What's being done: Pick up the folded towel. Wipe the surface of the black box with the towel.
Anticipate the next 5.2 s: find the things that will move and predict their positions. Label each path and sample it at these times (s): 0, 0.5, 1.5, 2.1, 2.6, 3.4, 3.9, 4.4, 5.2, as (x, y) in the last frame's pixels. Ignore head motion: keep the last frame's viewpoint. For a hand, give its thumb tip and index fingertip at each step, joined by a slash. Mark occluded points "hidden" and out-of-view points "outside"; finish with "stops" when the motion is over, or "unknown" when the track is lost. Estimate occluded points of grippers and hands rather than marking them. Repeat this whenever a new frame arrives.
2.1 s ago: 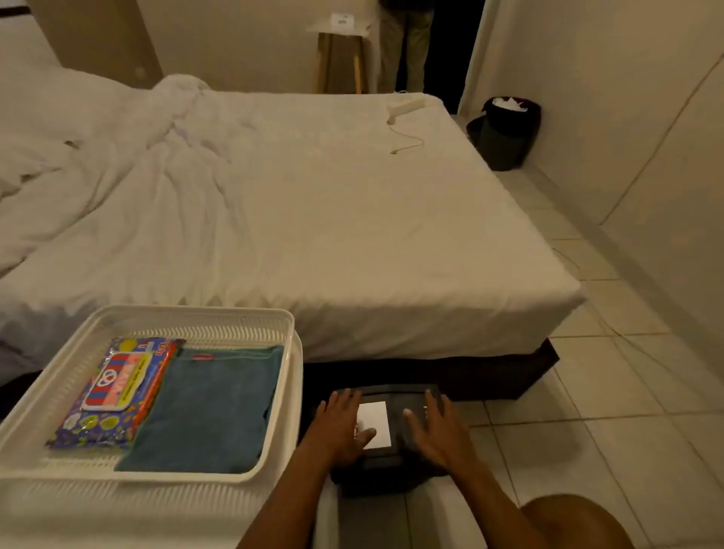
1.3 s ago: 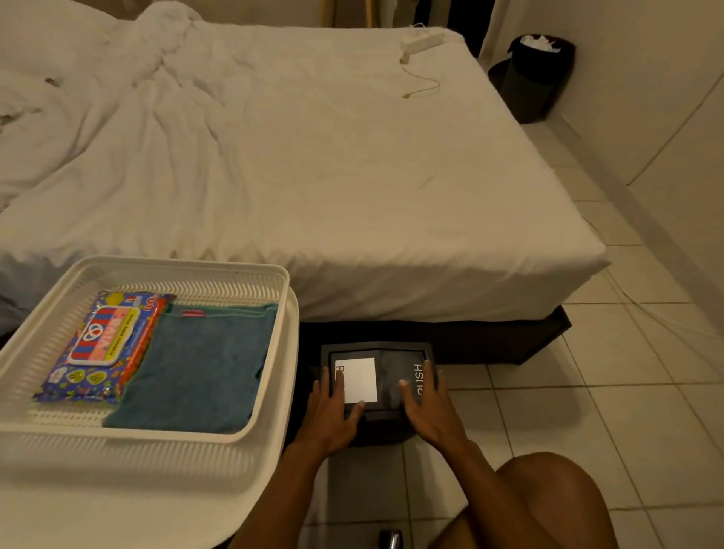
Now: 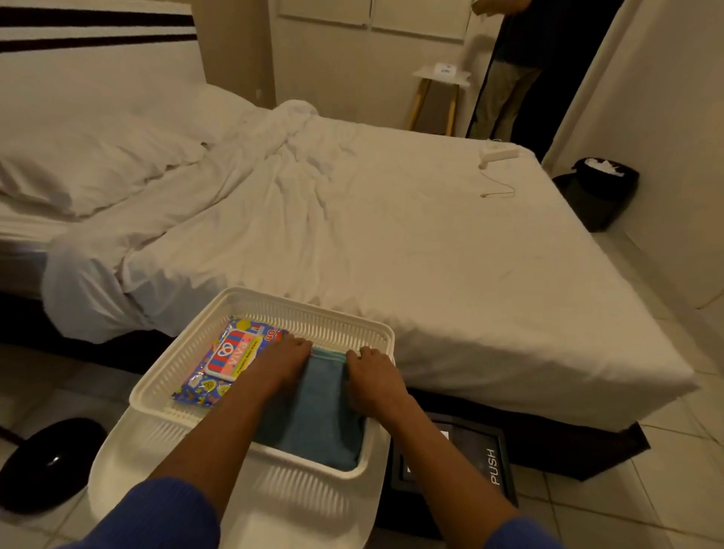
folded teal towel: (315, 408) (316, 410) (525, 376) (529, 516) (506, 491) (485, 473) (482, 476) (483, 474) (488, 468)
left hand: (298, 372)/(306, 350) (301, 360)/(297, 348) (476, 333)/(471, 322) (487, 482)/(476, 468) (474, 455)/(463, 443) (430, 448)/(415, 420) (429, 441)/(421, 409) stops
right hand: (350, 377)/(353, 355) (354, 370)/(353, 358) (563, 354)/(553, 350) (568, 483)/(552, 474) (542, 472)/(527, 463) (466, 471)/(475, 438) (455, 473)/(473, 443) (460, 464)/(478, 435) (462, 451)/(480, 421)

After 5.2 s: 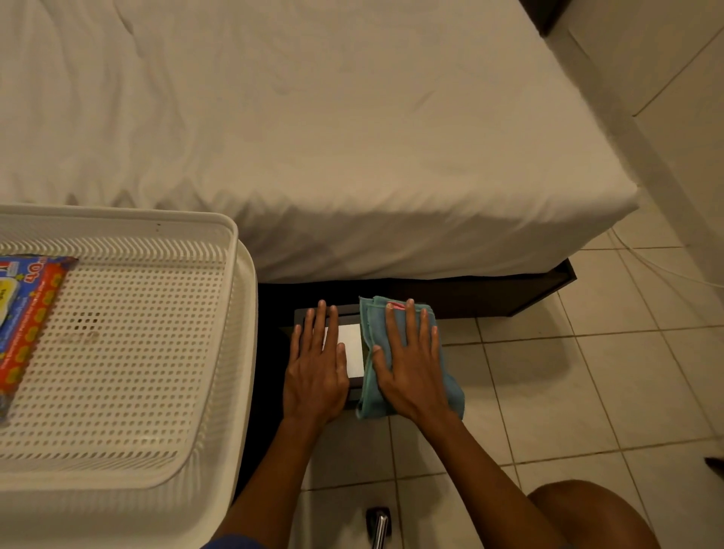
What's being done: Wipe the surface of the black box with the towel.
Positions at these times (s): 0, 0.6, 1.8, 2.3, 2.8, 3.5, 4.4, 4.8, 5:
right hand: (375, 346)/(395, 306) (392, 349)/(406, 311) (386, 335)/(398, 300) (377, 326)/(394, 292) (380, 324)/(389, 289) (380, 350)/(390, 315) (379, 356)/(387, 322) (378, 354)/(386, 320) (376, 345)/(383, 311)

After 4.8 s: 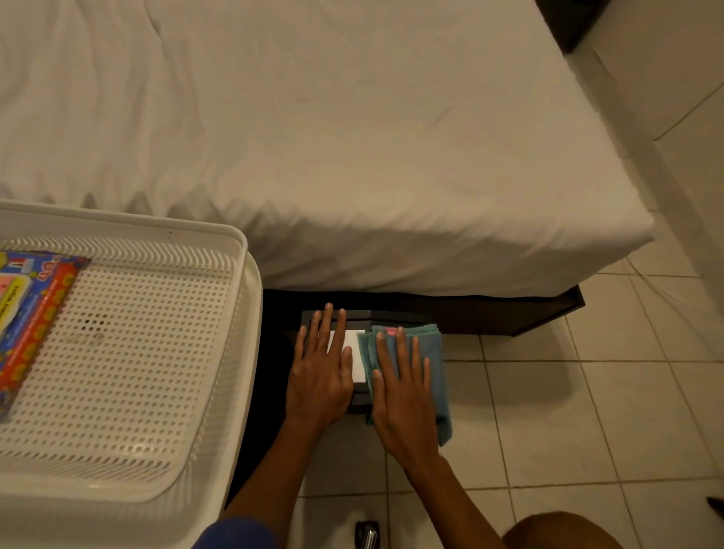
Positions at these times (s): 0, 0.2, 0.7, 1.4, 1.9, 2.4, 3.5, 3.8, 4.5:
folded teal towel: (407, 379) (407, 377) (410, 373) (417, 380) (419, 376) (418, 388) (409, 375) (409, 376) (410, 362)
right hand: (378, 371)/(389, 337) (376, 361)/(386, 328) (383, 358)/(396, 323) (396, 377)/(411, 343) (410, 368)/(429, 335) (394, 398)/(408, 365) (383, 378)/(387, 342) (380, 390)/(379, 354) (378, 349)/(386, 315)

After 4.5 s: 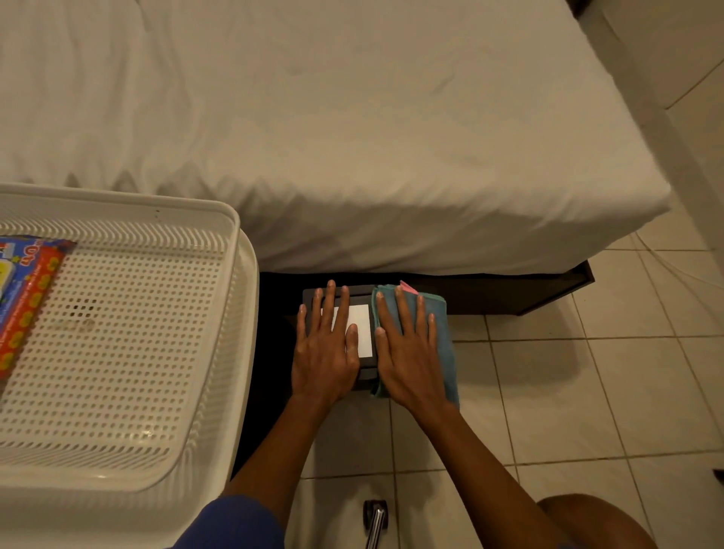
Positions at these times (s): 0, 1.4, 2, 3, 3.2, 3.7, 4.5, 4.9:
folded teal towel: (415, 343) (418, 360) (419, 356) (431, 370) (429, 369) (432, 366) (431, 337) (435, 341)
right hand: (381, 331)/(388, 295) (382, 372)/(389, 338) (389, 364)/(395, 330) (388, 380)/(403, 350) (393, 388)/(403, 353) (416, 373)/(432, 340) (414, 326)/(430, 295) (421, 333)/(437, 301)

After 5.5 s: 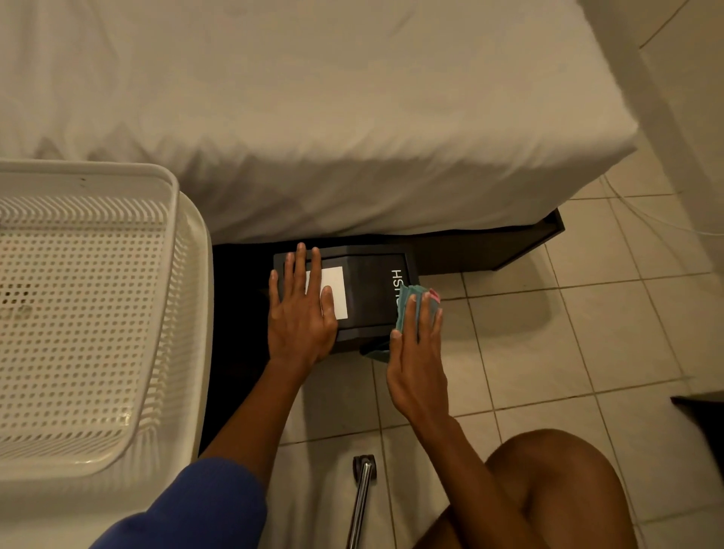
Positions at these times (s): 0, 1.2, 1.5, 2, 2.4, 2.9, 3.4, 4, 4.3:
folded teal towel: (412, 324) (405, 305) (397, 298) (398, 294) (396, 304) (397, 296) (394, 294) (395, 302) (399, 319)
right hand: (398, 331)/(418, 297) (377, 294)/(395, 266) (367, 286)/(379, 250) (378, 275)/(394, 243) (376, 298)/(379, 261) (364, 276)/(375, 237) (359, 285)/(357, 246) (358, 284)/(366, 248) (362, 324)/(367, 285)

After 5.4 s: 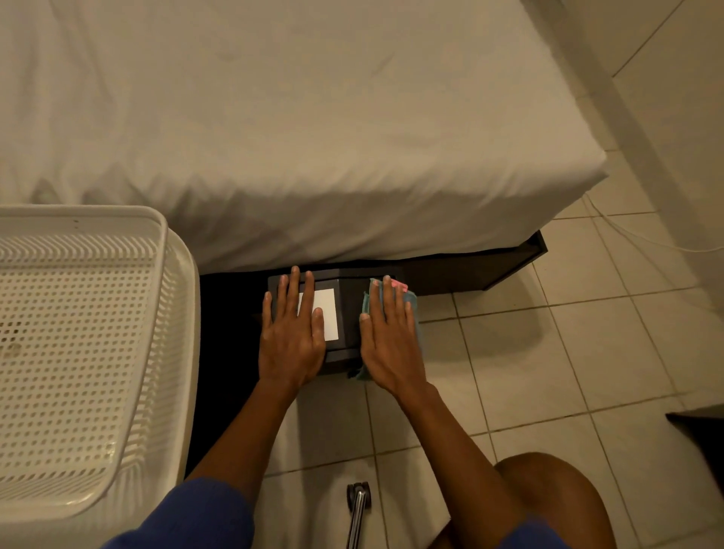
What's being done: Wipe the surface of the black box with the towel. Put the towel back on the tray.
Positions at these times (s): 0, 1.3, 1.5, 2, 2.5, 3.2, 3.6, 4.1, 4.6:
folded teal towel: (388, 329) (389, 331) (387, 321) (384, 323) (385, 325) (404, 318) (417, 287) (459, 300) (422, 208)
left hand: (316, 311)/(303, 275) (317, 310)/(306, 273) (318, 310)/(306, 274) (317, 308)/(306, 274) (323, 308)/(308, 271) (357, 295)/(353, 257) (371, 268)/(398, 211) (416, 254)/(420, 215) unknown
right hand: (365, 314)/(381, 280) (351, 318)/(364, 284) (352, 306)/(357, 271) (352, 300)/(363, 269) (475, 314)/(464, 312) (423, 292)/(428, 279) (428, 270)/(426, 241) (470, 221)/(490, 197) (555, 159)/(549, 142)

